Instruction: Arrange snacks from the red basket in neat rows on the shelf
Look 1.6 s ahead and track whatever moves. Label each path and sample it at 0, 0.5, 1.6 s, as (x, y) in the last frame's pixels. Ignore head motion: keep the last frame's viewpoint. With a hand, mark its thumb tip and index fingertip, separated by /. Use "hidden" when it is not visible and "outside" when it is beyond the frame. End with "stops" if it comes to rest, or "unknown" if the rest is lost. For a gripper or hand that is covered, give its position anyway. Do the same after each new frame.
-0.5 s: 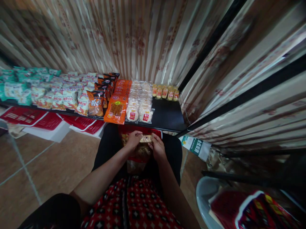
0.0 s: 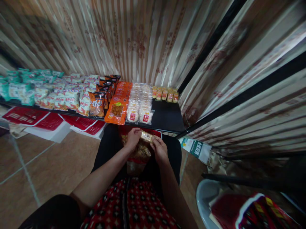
small yellow snack packet with red label: (147, 137) (150, 135) (164, 133)
left hand: (141, 132)/(141, 130) (146, 135)/(145, 132) (161, 128)/(161, 124)
right hand: (152, 137)/(153, 136) (153, 140)/(155, 136) (162, 139)/(165, 134)

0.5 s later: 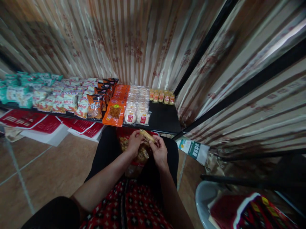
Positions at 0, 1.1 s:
small yellow snack packet with red label: (147, 136) (160, 134)
left hand: (143, 136)/(143, 133) (157, 129)/(157, 125)
right hand: (150, 141)/(152, 137) (159, 140)/(162, 135)

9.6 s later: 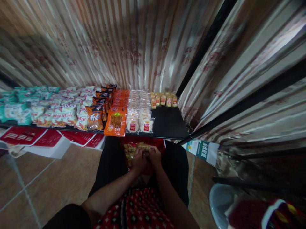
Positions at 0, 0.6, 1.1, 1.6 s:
small yellow snack packet with red label: (146, 153) (151, 148) (157, 150) (159, 147)
left hand: (143, 156)/(146, 151) (145, 155)/(147, 149) (156, 156)/(156, 149) (160, 151)/(160, 150)
right hand: (150, 148)/(148, 148) (156, 146)/(154, 147) (161, 143)/(160, 145) (163, 139)/(161, 142)

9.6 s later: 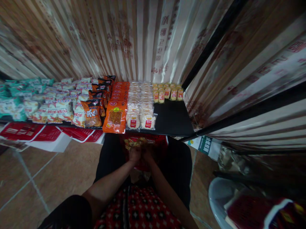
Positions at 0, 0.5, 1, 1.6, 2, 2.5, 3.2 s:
small yellow snack packet with red label: hidden (141, 145) (149, 148) (162, 143) (170, 134) (173, 128) (174, 124)

